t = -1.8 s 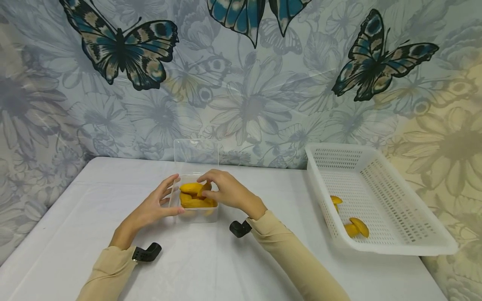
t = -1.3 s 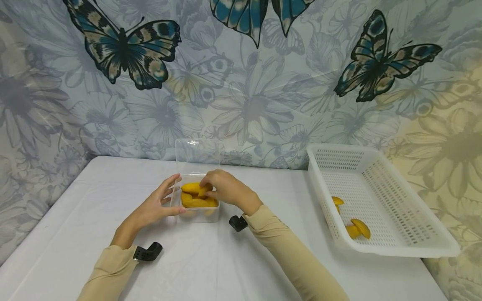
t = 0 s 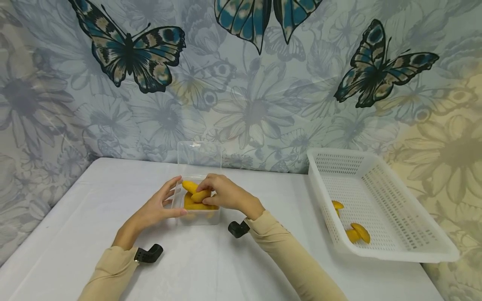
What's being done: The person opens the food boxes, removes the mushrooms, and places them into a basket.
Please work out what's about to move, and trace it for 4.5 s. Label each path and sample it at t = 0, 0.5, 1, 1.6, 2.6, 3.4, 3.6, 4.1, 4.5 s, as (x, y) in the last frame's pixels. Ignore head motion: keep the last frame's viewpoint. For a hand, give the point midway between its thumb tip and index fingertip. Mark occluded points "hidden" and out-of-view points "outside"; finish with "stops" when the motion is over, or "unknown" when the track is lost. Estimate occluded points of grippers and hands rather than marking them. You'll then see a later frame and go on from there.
yellow mushroom: (195, 191) (201, 187) (219, 175) (241, 173) (301, 170) (334, 178) (337, 180) (344, 197) (350, 211)
right hand: (206, 198) (211, 195) (229, 186) (251, 185) (314, 182) (346, 188) (350, 192) (362, 208) (369, 220)

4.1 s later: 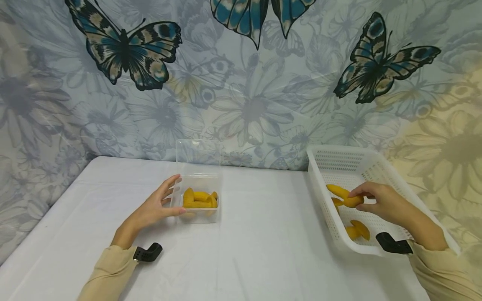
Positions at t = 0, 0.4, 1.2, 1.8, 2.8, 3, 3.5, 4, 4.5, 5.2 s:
yellow mushroom: (344, 195) (350, 209) (349, 215) stops
right hand: (362, 205) (369, 217) (351, 201) (326, 193) (278, 193) (272, 190) (252, 191) (236, 189) (222, 191) (212, 199)

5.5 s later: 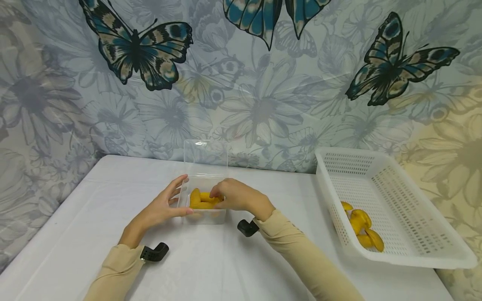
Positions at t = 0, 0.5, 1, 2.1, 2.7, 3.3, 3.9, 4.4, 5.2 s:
long slender yellow mushroom: (206, 205) (206, 205) (202, 200) (204, 196) (223, 182) (245, 179) (271, 184) (298, 188) (346, 198)
right hand: (218, 205) (216, 205) (212, 200) (214, 194) (234, 183) (257, 181) (283, 186) (312, 191) (360, 201)

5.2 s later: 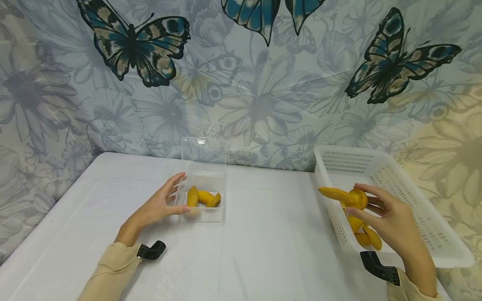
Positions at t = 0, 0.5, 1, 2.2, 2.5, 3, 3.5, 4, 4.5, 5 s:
long slender yellow mushroom: (344, 196) (361, 207) (352, 227) stops
right hand: (359, 200) (376, 208) (382, 219) (358, 219) (352, 215) (314, 212) (286, 203) (265, 194) (248, 189) (231, 187)

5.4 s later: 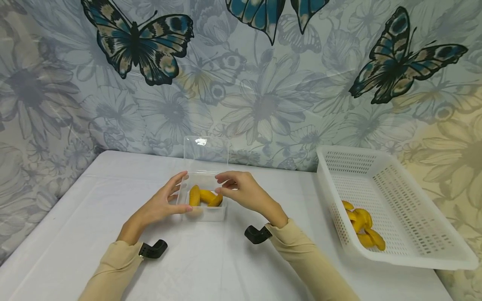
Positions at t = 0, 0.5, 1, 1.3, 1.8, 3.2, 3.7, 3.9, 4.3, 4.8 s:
thick-stemmed yellow mushroom: (195, 196) (195, 196) (195, 196) (194, 197) (192, 197) (198, 186) (204, 180) (210, 177) (225, 172) (247, 168)
right hand: (221, 186) (201, 192) (200, 196) (200, 197) (198, 200) (203, 193) (210, 186) (216, 184) (232, 179) (253, 175)

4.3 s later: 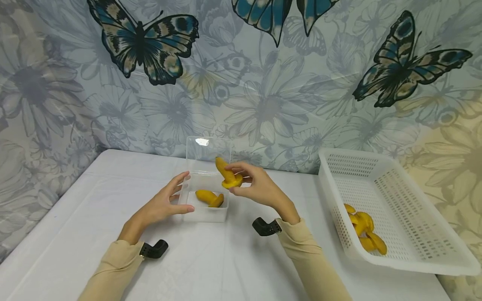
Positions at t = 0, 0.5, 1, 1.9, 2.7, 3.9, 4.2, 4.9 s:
thick-stemmed yellow mushroom: (227, 173) (249, 169) (273, 171) (315, 191) (354, 202) (366, 227) stops
right hand: (234, 180) (255, 176) (279, 178) (322, 197) (362, 208) (379, 228) (377, 227) (369, 214)

